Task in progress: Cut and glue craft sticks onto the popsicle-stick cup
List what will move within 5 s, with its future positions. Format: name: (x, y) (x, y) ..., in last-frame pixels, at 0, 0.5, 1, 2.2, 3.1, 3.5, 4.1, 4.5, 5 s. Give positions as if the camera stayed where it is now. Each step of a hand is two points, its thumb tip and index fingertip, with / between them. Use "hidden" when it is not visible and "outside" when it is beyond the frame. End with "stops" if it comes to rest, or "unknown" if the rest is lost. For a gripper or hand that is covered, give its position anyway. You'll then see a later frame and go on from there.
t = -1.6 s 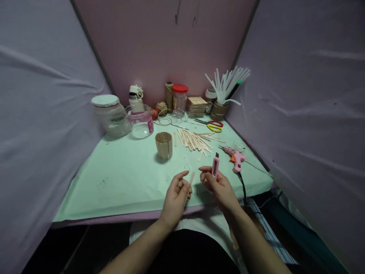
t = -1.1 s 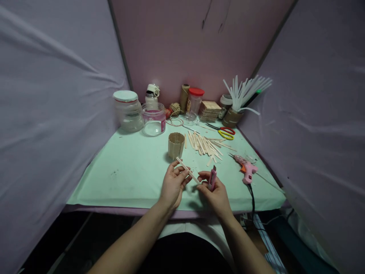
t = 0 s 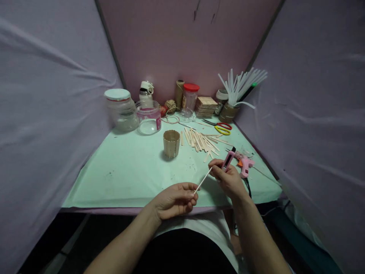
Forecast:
pink utility knife: (228, 160) (215, 169) (205, 189) (207, 197) (208, 199) (209, 202) (210, 205) (206, 198) (212, 193)
wooden craft stick: (203, 180) (192, 173) (197, 172) (201, 183) (200, 191) (199, 194) (200, 191) (196, 190) (198, 194)
left hand: (196, 195)/(198, 189) (197, 185)/(194, 190) (198, 186)/(195, 186) (203, 199)/(196, 199) (201, 204)/(197, 207) (202, 209)/(198, 212) (203, 208)/(198, 210) (201, 203)/(198, 202) (202, 194)/(201, 202)
right hand: (212, 165)/(209, 165) (215, 173)/(210, 174) (208, 192)/(209, 198) (211, 199)/(213, 206) (211, 201)/(213, 208) (211, 203)/(213, 211) (214, 209)/(212, 211) (217, 203)/(210, 200) (216, 198)/(211, 197)

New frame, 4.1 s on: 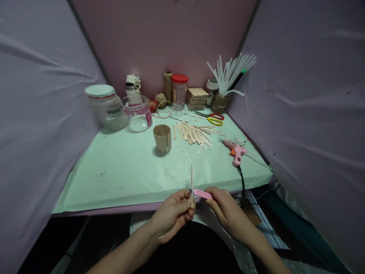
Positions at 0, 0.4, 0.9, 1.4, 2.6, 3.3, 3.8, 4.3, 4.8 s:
pink utility knife: (203, 195) (200, 189) (205, 184) (199, 169) (199, 172) (199, 175) (200, 177) (196, 181) (201, 171)
wooden craft stick: (192, 183) (188, 183) (191, 187) (187, 163) (189, 168) (189, 169) (189, 170) (188, 170) (179, 164)
left hand: (195, 200)/(191, 201) (193, 195)/(190, 194) (193, 186)/(194, 194) (192, 162)/(196, 160) (192, 160)/(193, 163) (190, 159)/(193, 162) (192, 161)/(192, 164) (190, 160)/(191, 165) (174, 148)/(173, 153)
right hand: (207, 199)/(205, 201) (210, 193)/(204, 190) (209, 188)/(205, 188) (203, 177)/(206, 180) (207, 179)/(194, 164) (202, 179)/(192, 165) (201, 181)/(193, 166) (197, 186)/(190, 173) (205, 180)/(197, 168)

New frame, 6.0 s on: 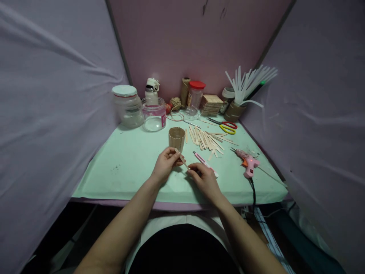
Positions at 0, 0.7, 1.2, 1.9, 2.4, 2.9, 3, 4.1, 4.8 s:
wooden craft stick: (183, 161) (186, 157) (184, 146) (189, 133) (179, 137) (179, 136) (179, 137) (181, 140) (181, 140)
left hand: (182, 152)/(179, 153) (186, 158)/(188, 159) (178, 157)/(169, 128) (177, 147)/(178, 137) (179, 147)/(181, 139) (179, 147)/(181, 139) (179, 147)/(181, 139) (180, 149)/(182, 142) (181, 150)/(182, 142)
right hand: (189, 169)/(187, 169) (189, 156)/(188, 152) (188, 139)/(188, 140) (199, 124)/(199, 124) (183, 156)/(176, 154) (183, 156)/(176, 153) (183, 156)/(176, 154) (183, 160)/(178, 158) (184, 160)/(179, 157)

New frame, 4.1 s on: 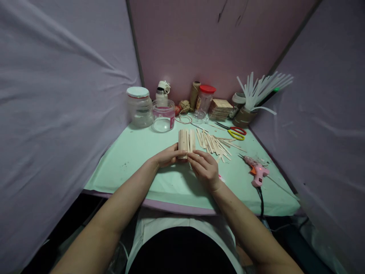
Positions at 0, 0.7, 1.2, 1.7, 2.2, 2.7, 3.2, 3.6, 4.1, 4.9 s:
pink utility knife: (220, 177) (220, 177) (220, 177) (220, 177) (220, 177) (220, 177) (209, 166) (198, 176) (195, 175) (195, 176)
wooden craft stick: (189, 142) (190, 142) (191, 144) (196, 145) (188, 171) (185, 166) (184, 166) (185, 166) stops
left hand: (188, 151)/(190, 145) (189, 152)/(190, 145) (189, 151)/(187, 142) (182, 156)/(174, 138) (191, 163)/(189, 165) (185, 161)/(183, 163) (185, 166)/(186, 167) (186, 169)/(187, 169) stops
right hand: (191, 162)/(186, 160) (192, 163)/(187, 159) (195, 162)/(190, 160) (198, 167)/(191, 163) (197, 189)/(190, 186) (203, 177)/(202, 169) (212, 171)/(210, 174) (199, 186)/(194, 178) (197, 186)/(193, 172) (196, 187)/(192, 171)

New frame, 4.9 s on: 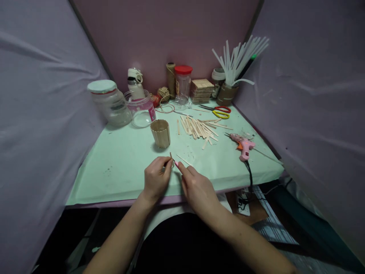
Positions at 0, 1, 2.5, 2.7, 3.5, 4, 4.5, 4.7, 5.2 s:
pink utility knife: (179, 167) (176, 167) (176, 172) stops
left hand: (171, 161)/(173, 162) (169, 163)/(171, 165) (169, 165)/(171, 168) stops
right hand: (183, 177)/(177, 162) (180, 180)/(174, 164) (178, 182)/(172, 166) (179, 182)/(174, 167) (177, 182)/(173, 165) (180, 182)/(175, 168) (178, 183)/(174, 167) (180, 181)/(175, 166) (179, 179)/(174, 165)

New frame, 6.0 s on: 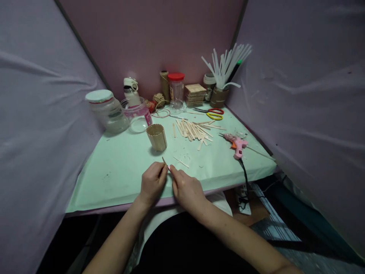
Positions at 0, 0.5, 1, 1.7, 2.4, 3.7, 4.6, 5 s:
wooden craft stick: (165, 162) (165, 163) (165, 164) (163, 162) (164, 163) (166, 168) stops

